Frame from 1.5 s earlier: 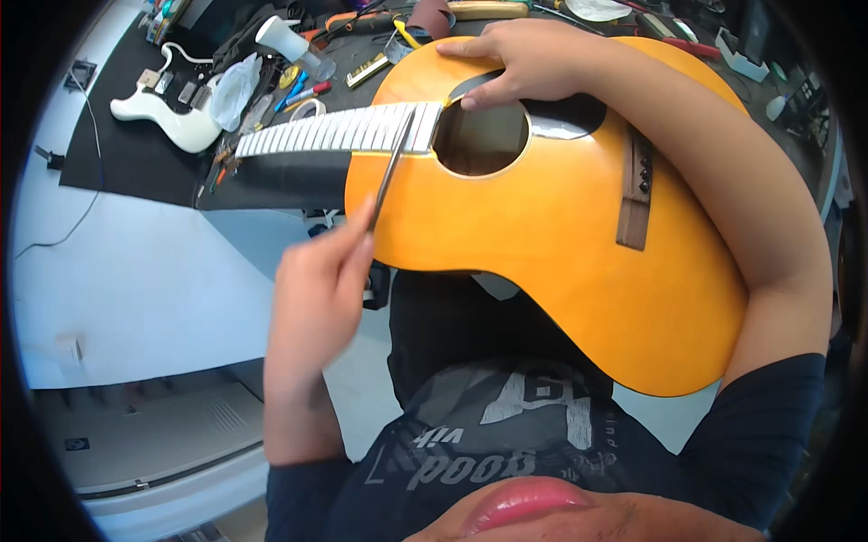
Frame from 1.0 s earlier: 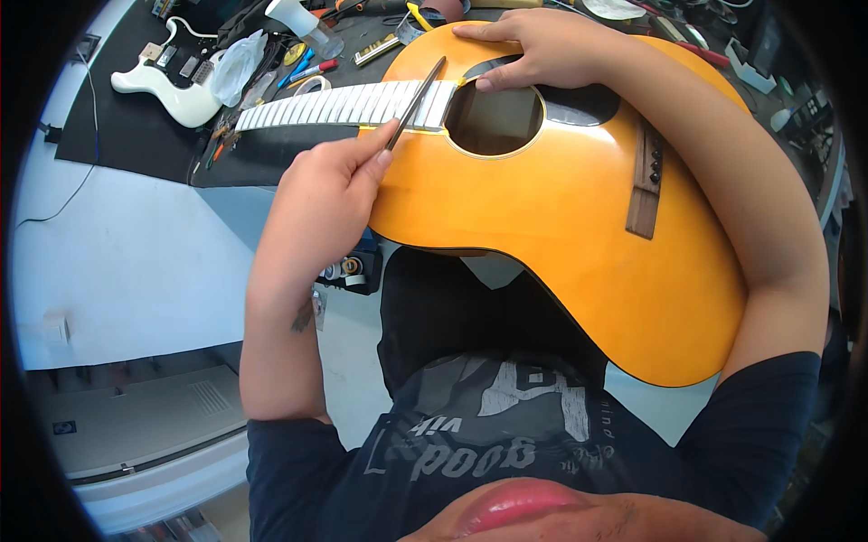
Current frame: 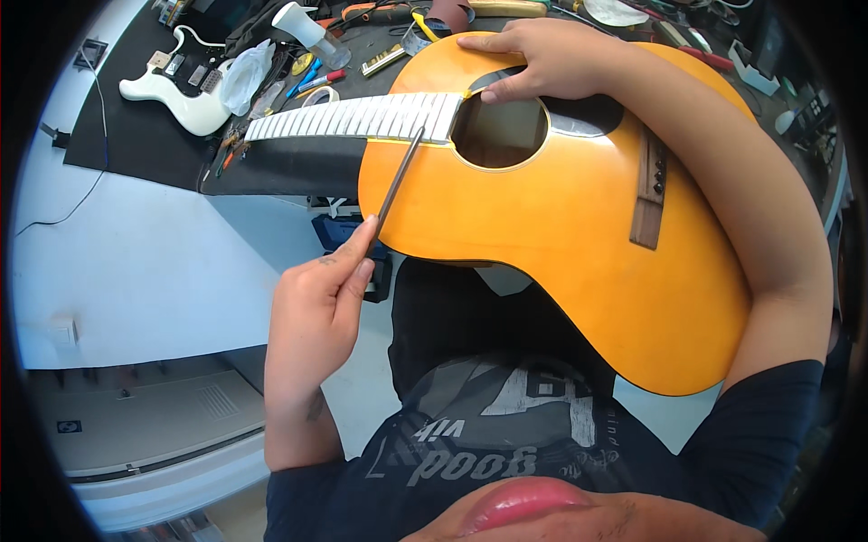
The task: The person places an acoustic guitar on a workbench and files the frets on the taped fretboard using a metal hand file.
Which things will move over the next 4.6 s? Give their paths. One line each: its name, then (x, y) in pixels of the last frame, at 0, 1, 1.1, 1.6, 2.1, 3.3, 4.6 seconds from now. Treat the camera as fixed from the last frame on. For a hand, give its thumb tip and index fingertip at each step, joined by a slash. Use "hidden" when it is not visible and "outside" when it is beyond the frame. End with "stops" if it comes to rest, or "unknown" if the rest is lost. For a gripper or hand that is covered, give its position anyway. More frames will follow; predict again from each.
metal hand file: (397, 182) (416, 181) (420, 147) (427, 114) stops
yellow acoustic guitar: (570, 190) (606, 192) (604, 187) stops
left hand: (363, 258)/(371, 210) (392, 269)/(399, 222) (392, 229)/(402, 184) (400, 179)/(412, 134) (406, 184)/(416, 140) (407, 180)/(419, 133) (410, 186)/(423, 144)
right hand: (488, 93)/(474, 36) (519, 93)/(482, 36) (513, 88)/(478, 29) stops

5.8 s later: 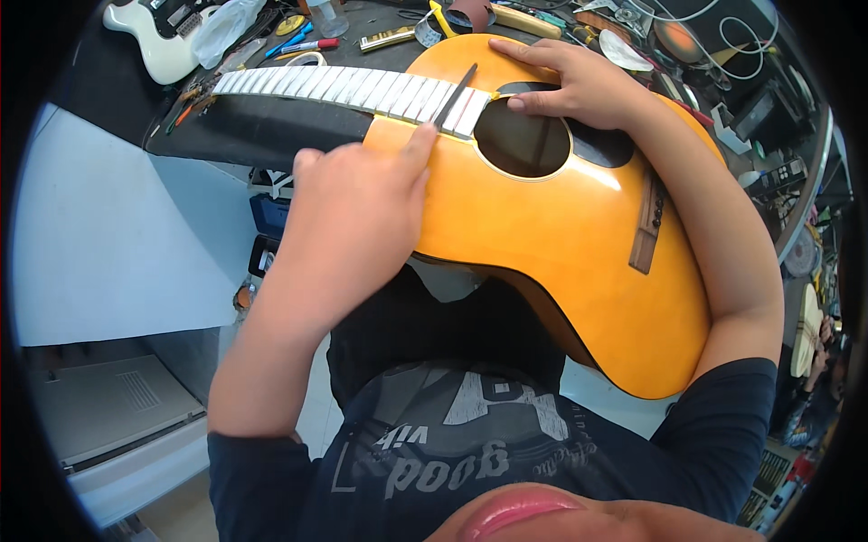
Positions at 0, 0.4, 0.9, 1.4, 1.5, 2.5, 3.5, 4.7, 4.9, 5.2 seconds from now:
metal hand file: (449, 106) (440, 113) (446, 102) (350, 125) (360, 117) (421, 170) (422, 168) (436, 161) (439, 127) (421, 176)
yellow acoustic guitar: hidden (574, 203) (574, 201) (569, 229) (572, 228) (569, 206) (554, 196) stops
left hand: (405, 176)/(420, 133) (398, 187)/(413, 140) (404, 164)/(422, 126) (336, 206)/(335, 160) (342, 190)/(342, 149) (380, 264)/(389, 209) (381, 257)/(392, 207) (398, 240)/(413, 190) (394, 185)/(410, 142) (381, 266)/(397, 215)

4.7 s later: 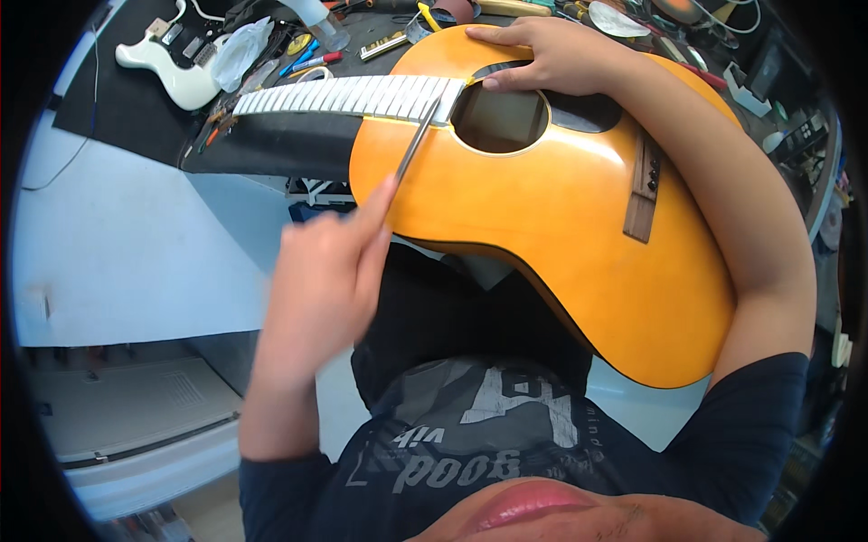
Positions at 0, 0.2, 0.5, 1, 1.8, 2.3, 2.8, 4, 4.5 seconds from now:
metal hand file: (411, 149) (414, 118) (397, 166) (413, 123) (415, 113) (422, 107) (411, 150) (415, 132) (399, 158)
left hand: (381, 230)/(393, 180) (376, 179)/(392, 137) (366, 256)/(379, 206) (384, 187)/(398, 145) (385, 177)/(398, 137) (393, 185)/(403, 139) (384, 239)/(394, 187) (380, 202)/(398, 157) (364, 249)/(379, 199)
right hand: (486, 83)/(474, 29) (473, 92)/(472, 31) (458, 107)/(477, 35) (461, 97)/(483, 34) unknown

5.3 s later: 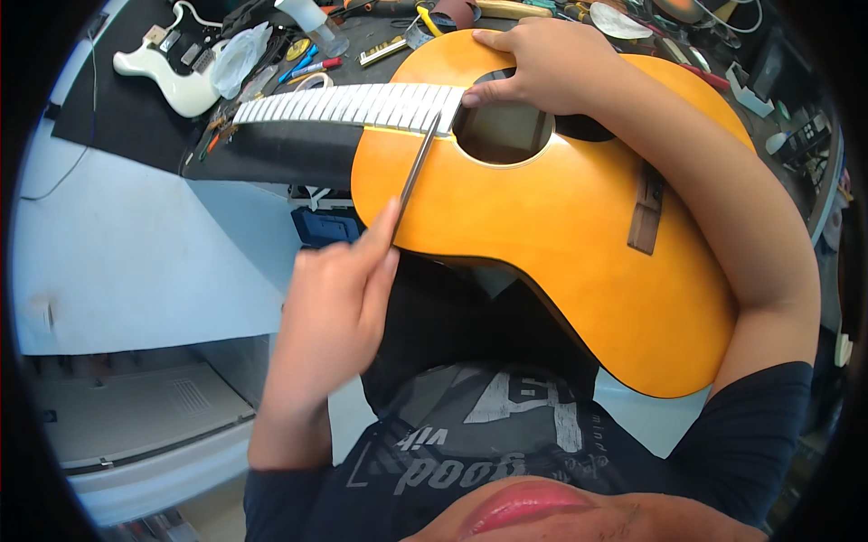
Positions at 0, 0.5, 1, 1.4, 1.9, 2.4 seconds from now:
metal hand file: (416, 164) (427, 128) (435, 111) (434, 115) (427, 157) (380, 110)
yellow acoustic guitar: (571, 190) (569, 185) (576, 177) (577, 176) stops
left hand: (384, 252)/(396, 203) (396, 187)/(407, 144) (406, 159)/(417, 118) (405, 158)/(413, 115) (395, 234)/(407, 185) (366, 186)/(369, 141)

